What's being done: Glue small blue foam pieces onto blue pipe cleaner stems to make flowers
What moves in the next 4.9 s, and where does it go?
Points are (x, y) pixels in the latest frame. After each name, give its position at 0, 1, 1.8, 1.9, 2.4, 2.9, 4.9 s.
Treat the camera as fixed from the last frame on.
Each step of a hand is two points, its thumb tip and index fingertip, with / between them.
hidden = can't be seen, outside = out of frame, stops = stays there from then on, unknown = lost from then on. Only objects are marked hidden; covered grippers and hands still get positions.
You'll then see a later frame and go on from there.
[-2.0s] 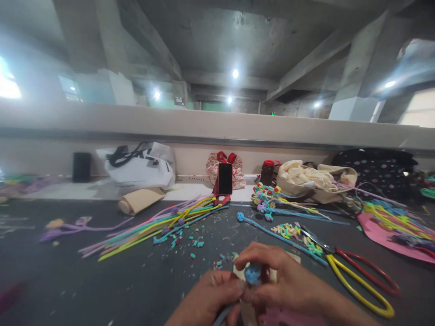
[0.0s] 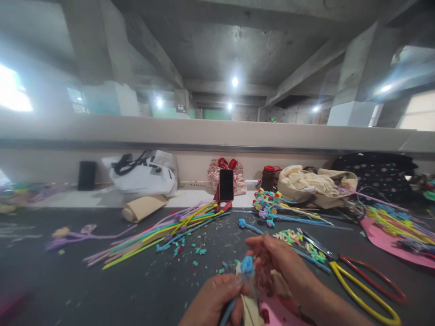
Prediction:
blue pipe cleaner flower: (247, 267) (247, 268) (245, 267) (245, 266) (244, 267) (240, 261) hidden
left hand: (245, 276)/(251, 302) (248, 279)/(253, 311) (240, 274)/(238, 309) (241, 277)/(239, 314) (243, 276)/(237, 313) (239, 273)/(240, 291) unknown
right hand: (262, 236)/(246, 244) (247, 272)/(240, 263) (249, 271)/(242, 256) (248, 270)/(241, 258) (256, 258)/(243, 250) (261, 240)/(253, 246) (362, 264)/(345, 251)

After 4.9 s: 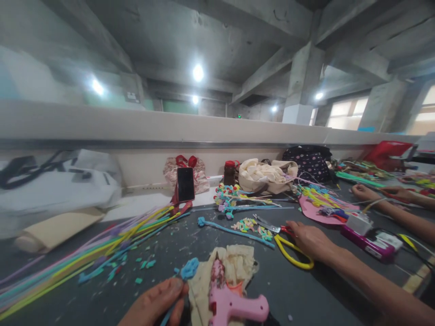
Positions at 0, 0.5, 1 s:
red and yellow scissors: (281, 234) (285, 230) (261, 240)
right hand: (298, 236)/(288, 228) (297, 242)/(289, 220) (261, 251)/(252, 223)

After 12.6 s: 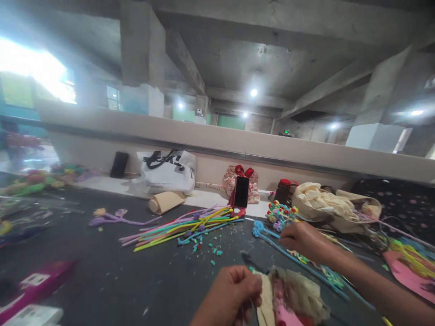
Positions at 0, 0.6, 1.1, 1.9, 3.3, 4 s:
blue pipe cleaner flower: (258, 231) (254, 238) (254, 239) (260, 241) stops
bunch of colorful pipe cleaners: (184, 225) (184, 225) (184, 225) (184, 225) (184, 225) (190, 237)
left hand: (263, 275)/(257, 298) (267, 285)/(258, 301) (266, 282)/(256, 299) (223, 236)/(217, 264) (222, 236)/(221, 227) (210, 238)/(209, 232)
right hand: (283, 241)/(287, 252) (272, 250)/(275, 250) (272, 249)/(274, 251) (310, 270)/(307, 277) unknown

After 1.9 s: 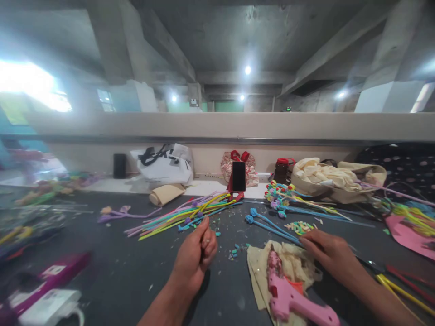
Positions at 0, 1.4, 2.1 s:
bunch of colorful pipe cleaners: (187, 213) (187, 213) (189, 223)
left hand: (211, 219)/(205, 244) (215, 219)/(215, 211) (207, 222)/(207, 217)

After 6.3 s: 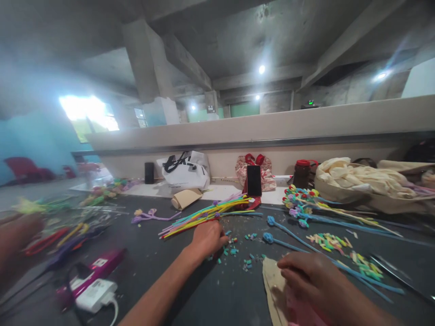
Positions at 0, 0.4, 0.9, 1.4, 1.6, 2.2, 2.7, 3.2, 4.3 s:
small teal foam scraps: (229, 249) (248, 260) (223, 253) (216, 261) (207, 261) stops
left hand: (226, 237)/(224, 231) (252, 250)/(258, 247) (216, 239)/(219, 242) (217, 250)/(223, 250) (207, 238)/(212, 237) (205, 231)/(206, 232) (210, 237)/(214, 234) (251, 248)/(250, 242) (267, 301)/(277, 298)
right hand: (285, 273)/(280, 281) (285, 270)/(282, 279) (283, 272)/(282, 283) (284, 271)/(281, 281) (282, 271)/(279, 277) (288, 264)/(280, 268) (303, 262)/(293, 264) (372, 325)/(353, 319) (272, 249)/(272, 256)

